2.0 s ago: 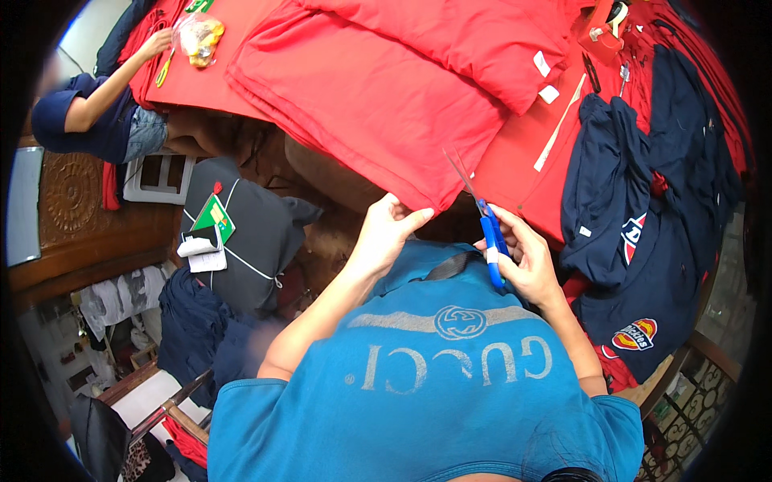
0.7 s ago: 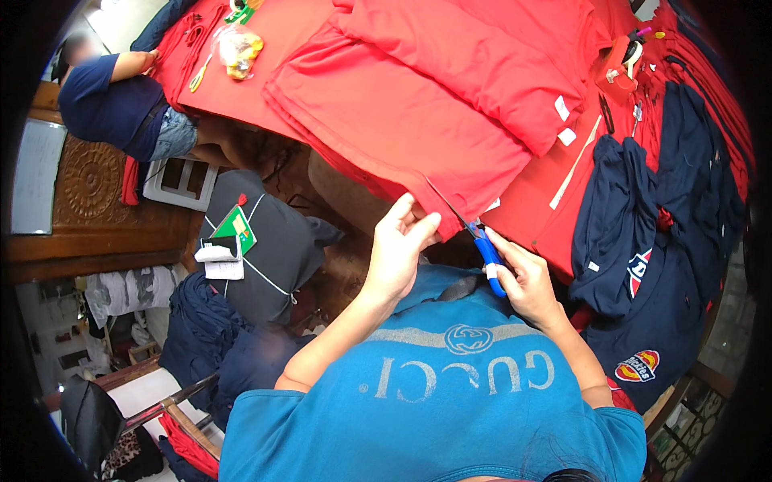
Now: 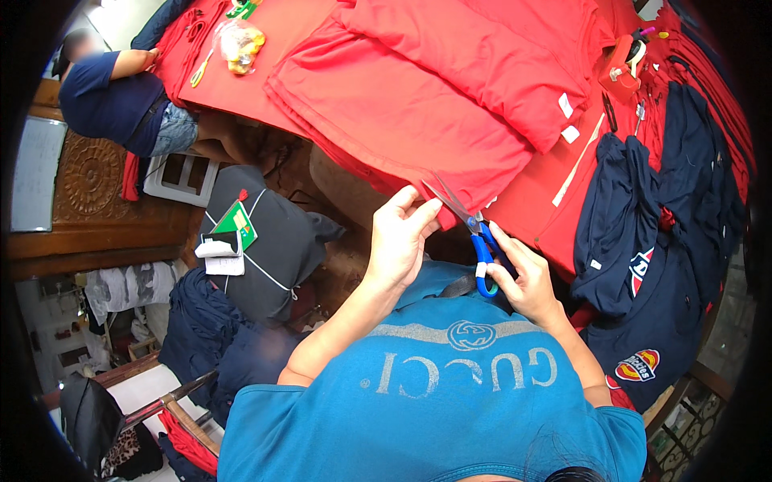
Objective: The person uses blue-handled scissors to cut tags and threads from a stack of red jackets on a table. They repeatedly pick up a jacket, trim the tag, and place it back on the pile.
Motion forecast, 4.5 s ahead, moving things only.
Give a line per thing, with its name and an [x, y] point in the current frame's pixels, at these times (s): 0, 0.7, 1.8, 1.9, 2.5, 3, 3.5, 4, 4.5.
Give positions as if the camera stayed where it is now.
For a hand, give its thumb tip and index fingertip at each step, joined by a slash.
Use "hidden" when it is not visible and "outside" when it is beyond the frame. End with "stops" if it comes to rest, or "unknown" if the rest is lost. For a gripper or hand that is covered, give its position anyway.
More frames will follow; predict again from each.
blue-handled scissors: [474, 228] [474, 225] [441, 191] [442, 188] [380, 109] [321, 92] [329, 91] [334, 82] [327, 80]
red garment: [401, 125] [399, 126] [393, 119] [395, 117] [377, 108] [346, 76] [341, 73] [342, 72] [348, 74]
left hand: [436, 201]/[440, 185] [427, 199]/[428, 184] [295, 103]/[304, 97] [283, 99]/[295, 93] [273, 84]/[287, 80] [282, 84]/[281, 74] [286, 79]/[283, 72] [294, 80]/[290, 69] [303, 87]/[295, 74]
right hand: [489, 267]/[494, 223] [495, 262]/[487, 225] [466, 221]/[450, 180] [466, 219]/[450, 179] [390, 137]/[387, 99] [339, 116]/[332, 83] [349, 110]/[338, 86] [355, 103]/[346, 83] [349, 101]/[338, 72]

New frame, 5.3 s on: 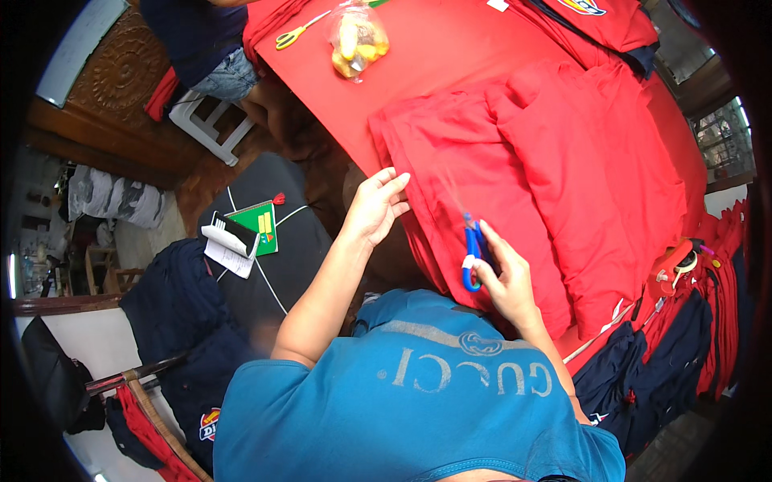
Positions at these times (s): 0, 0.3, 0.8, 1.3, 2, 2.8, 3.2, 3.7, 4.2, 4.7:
blue-handled scissors: [469, 227] [454, 212] [453, 210] [450, 203] [452, 201] [488, 275] [474, 263] [470, 259] [468, 248] [476, 245]
red garment: [473, 199] [476, 195] [477, 196] [479, 196] [481, 195] [479, 222] [485, 220] [487, 225] stops
left hand: [406, 177]/[409, 170] [422, 180]/[427, 161] [429, 189]/[428, 162] [433, 200]/[427, 158] [427, 196]/[411, 148] [421, 215]/[410, 204] [430, 218]/[433, 206] [441, 227]/[442, 202] [450, 240]/[446, 200] [445, 236]/[441, 206]
right hand: [476, 261]/[484, 224] [460, 251]/[470, 213] [462, 246]/[464, 214] [460, 240]/[463, 206] [472, 235]/[462, 207] [492, 312]/[496, 277] [479, 299]/[491, 264] [482, 293]/[482, 261] [480, 287]/[479, 254] [493, 272]/[477, 248]

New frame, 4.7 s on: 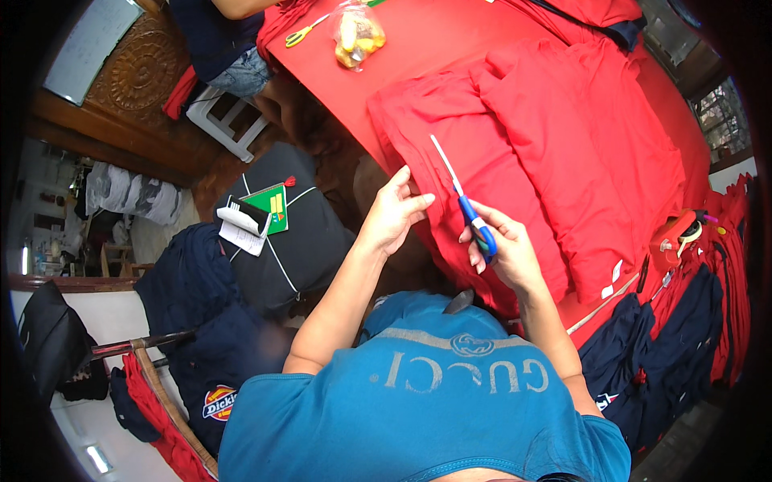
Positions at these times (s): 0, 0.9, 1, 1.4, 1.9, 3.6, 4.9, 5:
blue-handled scissors: [462, 199] [463, 232] [467, 233] [504, 256] [540, 295] [527, 306] [478, 341] [476, 333]
red garment: [473, 183] [480, 196] [480, 196] [479, 198] [488, 245] [617, 234] stops
red garment: hidden hidden hidden hidden hidden [479, 191] [498, 199] [495, 194]
left hand: [433, 192]/[430, 167] [443, 219]/[443, 194] [444, 219]/[445, 194] [457, 250]/[449, 248] [486, 334]/[487, 318] [488, 306]/[478, 307] [496, 330]/[501, 331] [486, 322]/[495, 320]
right hand: [479, 223]/[465, 204] [473, 269]/[480, 235] [476, 267]/[480, 235] [503, 289]/[517, 249] [531, 326]/[546, 286] [514, 340]/[530, 308] [503, 353]/[501, 331] [499, 351]/[490, 329]

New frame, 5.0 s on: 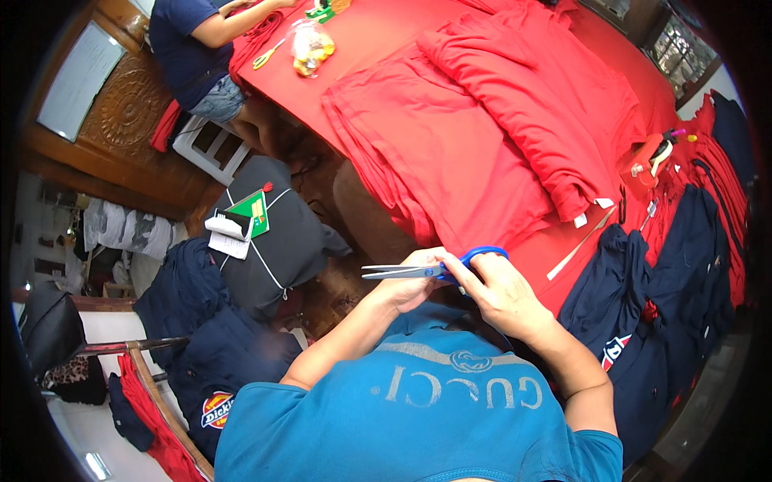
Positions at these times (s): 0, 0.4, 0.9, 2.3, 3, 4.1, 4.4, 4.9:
blue-handled scissors: [437, 270] [519, 66] [638, 187] [643, 215] [441, 258] [495, 213] [436, 166] [447, 175]
red garment: [449, 157] [468, 113] [533, 113] hidden hidden hidden hidden hidden
red garment: hidden [443, 204] [435, 165] [530, 109] stops
red garment: hidden hidden hidden [433, 163] [441, 161] [439, 163] [435, 151] [440, 144]
left hand: [444, 257]/[461, 263] [410, 223]/[413, 213] [445, 239]/[438, 236] [439, 239]/[438, 232] [456, 266]/[457, 260] [382, 140]/[387, 151] [364, 122]/[368, 126] [365, 98]/[357, 109]
right hand: [469, 290]/[447, 260] [540, 78]/[538, 52] [625, 208]/[639, 188] [626, 225]/[636, 215] [475, 266]/[449, 238] [491, 238]/[495, 199] [442, 197]/[444, 165] [449, 202]/[450, 173]

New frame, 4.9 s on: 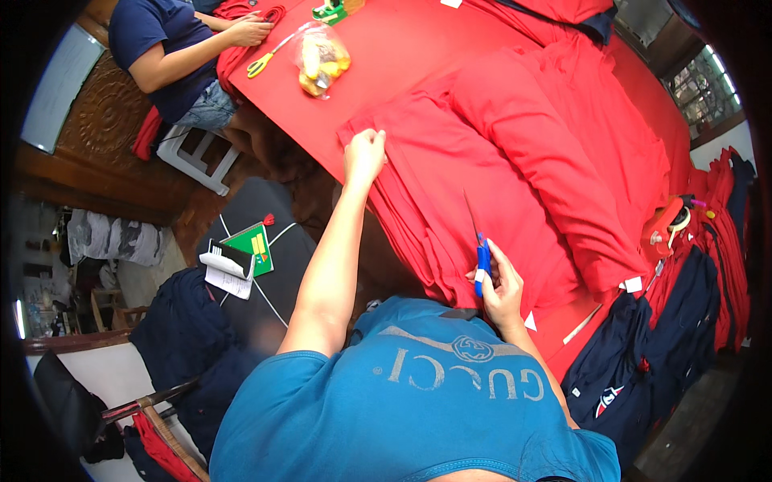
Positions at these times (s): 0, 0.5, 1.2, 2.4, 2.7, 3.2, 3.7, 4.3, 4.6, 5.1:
blue-handled scissors: [480, 242] [478, 182] [456, 195] [529, 227] [529, 227] [529, 227] [529, 227] [529, 227] [529, 227] [512, 228]
red garment: [470, 199] [465, 194] [468, 193] [473, 222] [477, 222] [482, 221] [466, 193] stops
small piece of masking tape: hidden hidden hidden [672, 236] [674, 240] [662, 241] [496, 114] [440, 125] [433, 127] [421, 130]
left hand: [387, 136]/[377, 148] [396, 133]/[391, 130] [404, 148]/[401, 125] [383, 124]/[390, 122] [387, 126]/[391, 126] [393, 123]/[398, 123] [408, 130]/[416, 131] [423, 138]/[426, 133] [422, 140]/[423, 129] [378, 115]/[393, 112]
right hand: [481, 274]/[486, 243] [498, 207]/[481, 190] [475, 213]/[454, 200] [668, 237]/[667, 243] [670, 246]/[672, 244] [658, 246]/[662, 247] [494, 149]/[498, 137] [438, 141]/[450, 139] [438, 157]/[452, 148] [530, 266]/[536, 236]

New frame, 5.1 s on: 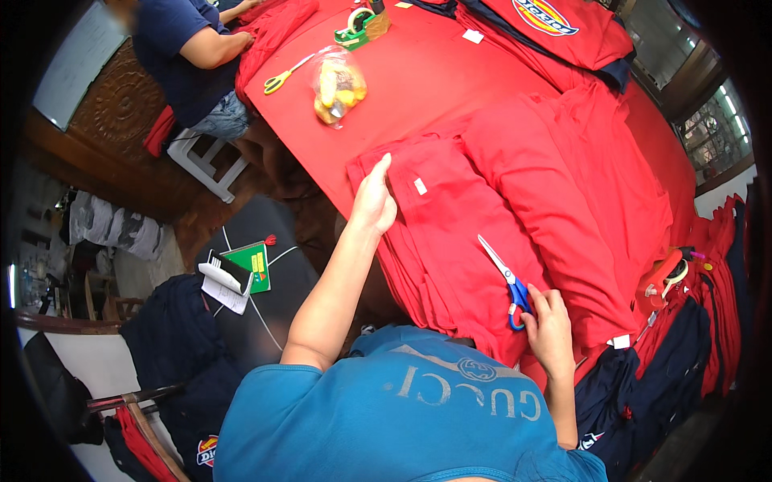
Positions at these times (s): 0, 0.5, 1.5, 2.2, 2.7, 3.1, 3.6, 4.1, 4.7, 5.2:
blue-handled scissors: [510, 280] [495, 244] [451, 224] [456, 216] [462, 223] [467, 233] [464, 214] [473, 224] [466, 226] [467, 223]
left hand: [390, 154]/[406, 151] [397, 166]/[405, 161] [421, 182]/[424, 161] [440, 202]/[434, 165] [436, 191]/[435, 168] [419, 179]/[417, 172] [428, 186]/[435, 177] [424, 186]/[428, 175] [435, 195]/[437, 178] [442, 202]/[443, 186]
right hand: [524, 315]/[533, 286] [493, 274]/[496, 241] [457, 258]/[464, 222] [460, 253]/[467, 220] [470, 257]/[468, 227] [477, 266]/[484, 232] [473, 253]/[480, 216] [479, 258]/[485, 223] stops

